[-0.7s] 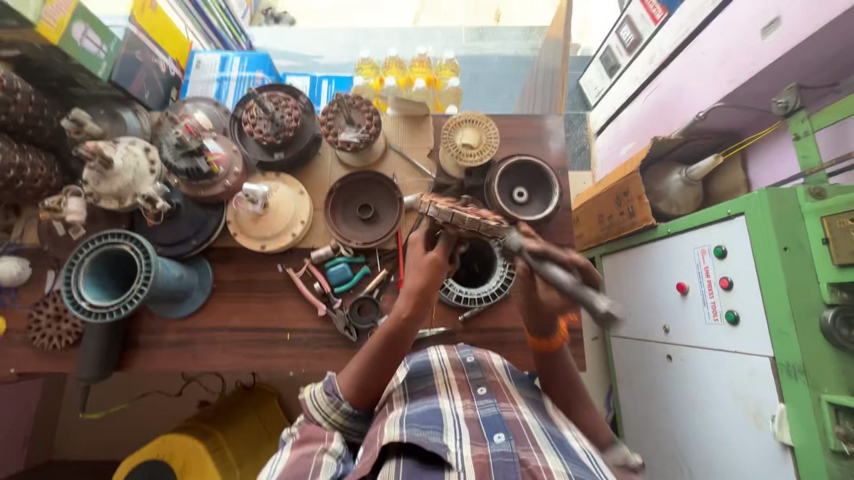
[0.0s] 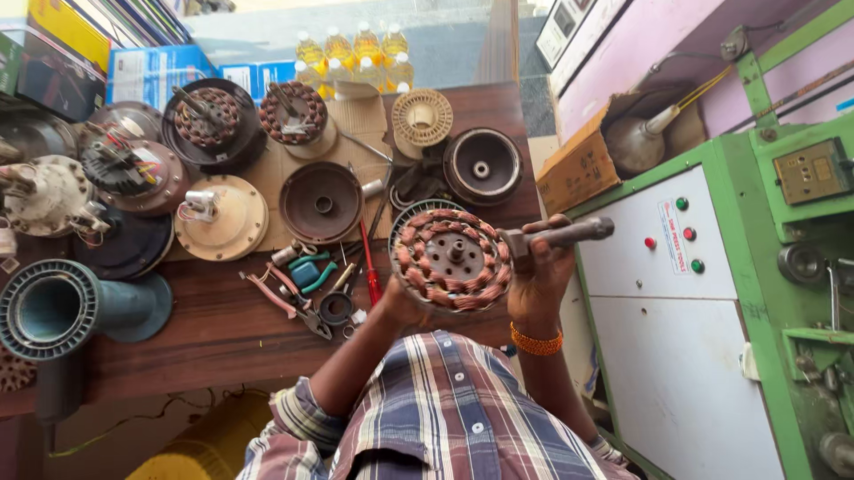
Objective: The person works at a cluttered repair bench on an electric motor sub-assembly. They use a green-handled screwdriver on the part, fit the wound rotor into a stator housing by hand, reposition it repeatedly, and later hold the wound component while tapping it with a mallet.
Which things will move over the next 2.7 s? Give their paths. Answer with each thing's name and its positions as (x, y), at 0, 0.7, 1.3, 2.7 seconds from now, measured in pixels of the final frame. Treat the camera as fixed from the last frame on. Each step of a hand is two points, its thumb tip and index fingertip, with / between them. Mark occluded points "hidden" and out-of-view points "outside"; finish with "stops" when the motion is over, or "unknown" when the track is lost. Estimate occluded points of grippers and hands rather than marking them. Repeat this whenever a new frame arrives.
copper-wound motor stator: (451, 259) (470, 314) (471, 257) (445, 233)
dark metal hammer: (560, 236) (530, 213) (528, 279) (575, 261)
left hand: (424, 267)/(440, 248) (446, 314)/(451, 302) (461, 271)/(456, 271) (427, 250)/(445, 253)
right hand: (545, 240)/(559, 215) (503, 248)/(507, 182) (492, 285)/(502, 262) (543, 256)/(585, 239)

